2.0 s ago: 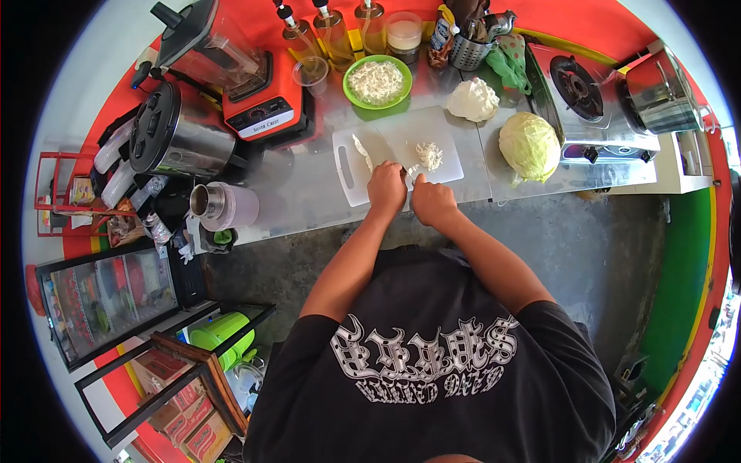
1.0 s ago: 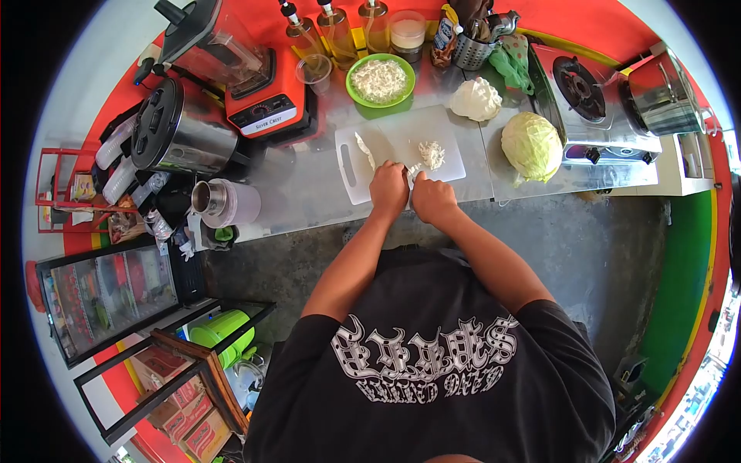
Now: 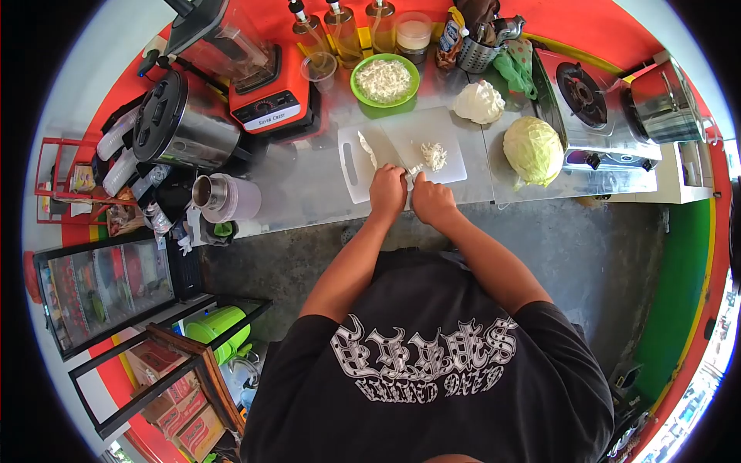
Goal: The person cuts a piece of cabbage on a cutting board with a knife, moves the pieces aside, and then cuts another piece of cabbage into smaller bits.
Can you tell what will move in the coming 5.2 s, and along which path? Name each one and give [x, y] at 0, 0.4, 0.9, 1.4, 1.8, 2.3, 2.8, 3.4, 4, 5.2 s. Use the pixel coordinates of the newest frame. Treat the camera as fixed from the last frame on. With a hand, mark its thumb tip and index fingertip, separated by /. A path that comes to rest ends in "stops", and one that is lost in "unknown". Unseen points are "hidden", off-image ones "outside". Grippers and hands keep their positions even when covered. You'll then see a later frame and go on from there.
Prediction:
kitchen knife: [403, 164] [400, 161] [401, 167] [399, 163] [398, 167] [395, 164] [392, 160] [419, 161] [403, 170] [395, 170]
small cabbage piece: [406, 172] [403, 173] [397, 178] [396, 180] [393, 181] [392, 180] [391, 181] [394, 178] [403, 174] [400, 177]
chopped cabbage bits: [417, 169] [417, 169] [417, 169] [417, 169] [417, 169] [417, 169] [417, 169] [433, 165] [430, 160] [430, 160]
left hand: [402, 173]/[404, 171] [401, 173]/[400, 172] [400, 176]/[392, 176] [397, 178]/[392, 176] [391, 181]/[391, 179] [387, 184]/[389, 179] [385, 182]/[389, 177] [386, 183]/[392, 176] [397, 179]/[401, 176] [395, 179]/[394, 178]
right hand: [420, 192]/[425, 186] [421, 190]/[425, 182] [417, 195]/[421, 186] [413, 194]/[421, 188] [415, 200]/[420, 190] [411, 198]/[417, 189] [401, 190]/[413, 183] [431, 189]/[443, 186] [419, 197]/[432, 192] [408, 198]/[419, 193]

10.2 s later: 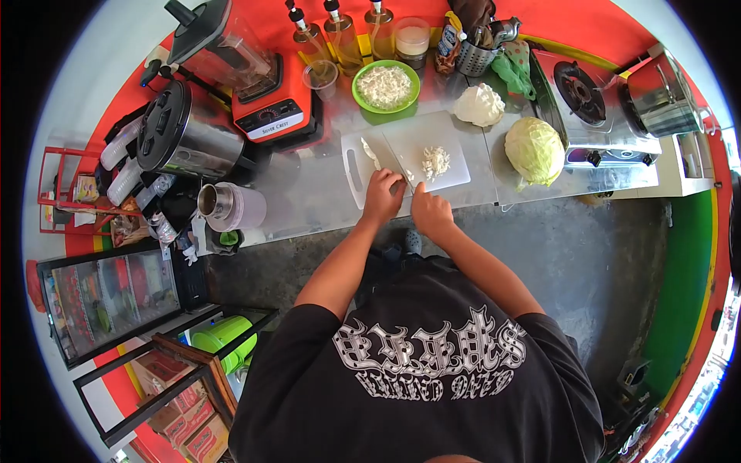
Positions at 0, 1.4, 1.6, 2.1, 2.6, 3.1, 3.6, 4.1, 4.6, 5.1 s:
kitchen knife: [403, 169] [398, 168] [399, 170] [406, 181] [431, 171] [434, 167] [412, 169] [410, 171] [405, 166] [404, 167]
long pale cabbage strip: [370, 153] [370, 153] [370, 153] [371, 156] [387, 180] [391, 175] [393, 177] [396, 177] [399, 177] [402, 177]
left hand: [404, 182]/[402, 178] [403, 181]/[400, 179] [401, 181]/[398, 180] [365, 171]/[372, 153] [389, 182]/[383, 177] [380, 183]/[380, 173] [393, 182]/[397, 172] [395, 180]/[402, 173] stops
right hand: [420, 200]/[424, 192] [418, 196]/[421, 189] [414, 201]/[420, 196] [430, 205]/[440, 198] [450, 195]/[458, 188] [451, 192]/[460, 185] [427, 193]/[436, 186] [425, 199]/[434, 194] [423, 193]/[431, 187] [419, 194]/[430, 189]

